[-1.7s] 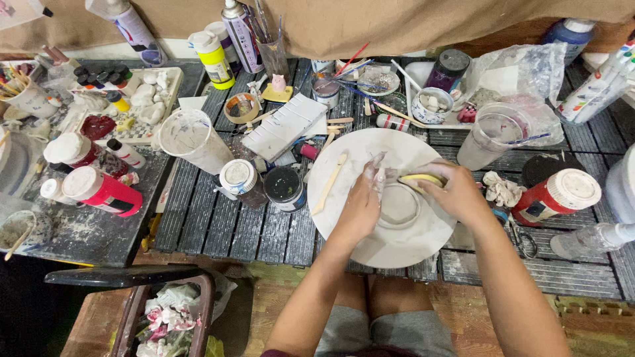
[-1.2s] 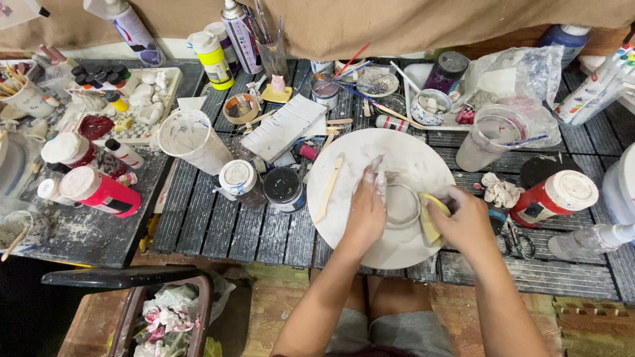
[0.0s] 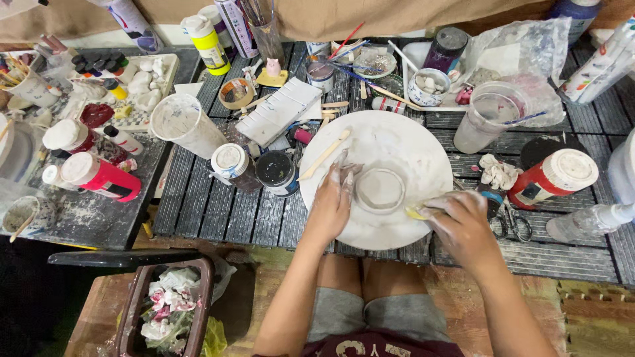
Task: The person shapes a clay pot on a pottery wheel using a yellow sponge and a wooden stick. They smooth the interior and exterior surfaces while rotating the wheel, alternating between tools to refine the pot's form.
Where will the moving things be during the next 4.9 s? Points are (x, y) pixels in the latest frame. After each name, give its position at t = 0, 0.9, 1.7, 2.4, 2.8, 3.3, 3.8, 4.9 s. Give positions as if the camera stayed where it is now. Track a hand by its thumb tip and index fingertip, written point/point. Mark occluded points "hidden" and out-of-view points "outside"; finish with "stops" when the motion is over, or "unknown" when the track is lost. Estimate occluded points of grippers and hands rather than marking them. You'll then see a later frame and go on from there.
yellow sponge: (418, 213) (398, 224) (393, 230) (383, 225) (378, 226) (385, 223) (385, 221) (393, 197)
small gray clay pot: (379, 189) (386, 192) (376, 193) (371, 195) (370, 195) (368, 194) (367, 194) (358, 183)
wooden modeling stick: (325, 154) (319, 177) (327, 151) (327, 149) (328, 149) (337, 143) (344, 140) (370, 127)
left hand: (348, 183)/(343, 156) (356, 199)/(343, 171) (335, 201)/(331, 173) (332, 200)/(330, 171) (330, 200)/(328, 170) (328, 193)/(326, 166) (330, 189)/(330, 157) (321, 192)/(320, 165)
right hand: (421, 223)/(416, 214) (407, 232)/(395, 220) (400, 241)/(398, 233) (389, 230)/(388, 226) (386, 234)/(382, 225) (395, 231)/(390, 224) (395, 231)/(388, 222) (405, 206)/(399, 199)

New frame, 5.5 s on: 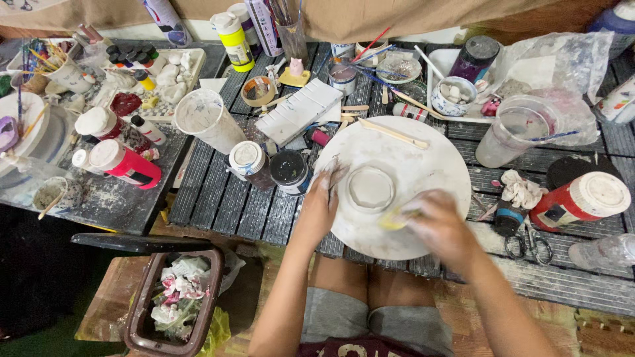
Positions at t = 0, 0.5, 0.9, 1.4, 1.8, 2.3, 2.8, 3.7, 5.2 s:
yellow sponge: (393, 220) (434, 191) (382, 194) (375, 199) (381, 190) (371, 189) (416, 160) (389, 157) (384, 165)
small gray clay pot: (371, 188) (367, 188) (364, 188) (361, 185) (359, 186) (359, 185) (365, 185) (365, 186) (374, 189)
wooden modeling stick: (394, 134) (392, 134) (395, 136) (393, 133) (385, 132) (384, 130) (391, 132) (372, 126) (370, 129)
left hand: (334, 193)/(329, 169) (357, 216)/(351, 183) (369, 219)/(331, 165) (362, 215)/(331, 164) (363, 216)/(331, 162) (367, 213)/(335, 158) (381, 211)/(340, 160) (336, 183)/(329, 156) (347, 162)/(343, 139)
right hand: (405, 225)/(402, 217) (441, 201)/(438, 183) (390, 197)/(375, 185) (384, 207)/(373, 198) (392, 197)/(379, 187) (386, 194)/(370, 188) (432, 168)/(418, 152) (391, 163)/(383, 143) (400, 170)/(390, 156)

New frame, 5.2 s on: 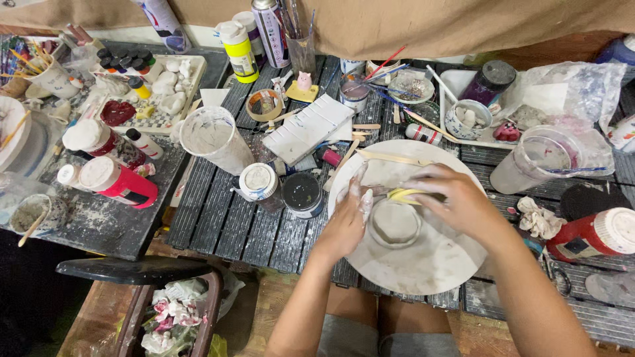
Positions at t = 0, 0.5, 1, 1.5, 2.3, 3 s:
yellow sponge: (405, 195) (423, 196) (439, 217) (462, 246) (375, 212) (407, 192)
wooden modeling stick: (393, 159) (392, 156) (384, 158) (375, 162) stops
left hand: (368, 193)/(361, 166) (369, 198)/(362, 170) (368, 207)/(365, 177) (369, 218)/(368, 189) (349, 220)/(335, 193) (367, 223)/(355, 187)
right hand: (422, 202)/(411, 186) (425, 201)/(423, 184) (439, 220)/(437, 202) (461, 239)/(460, 223) (404, 215)/(377, 208) (422, 199)/(409, 186)

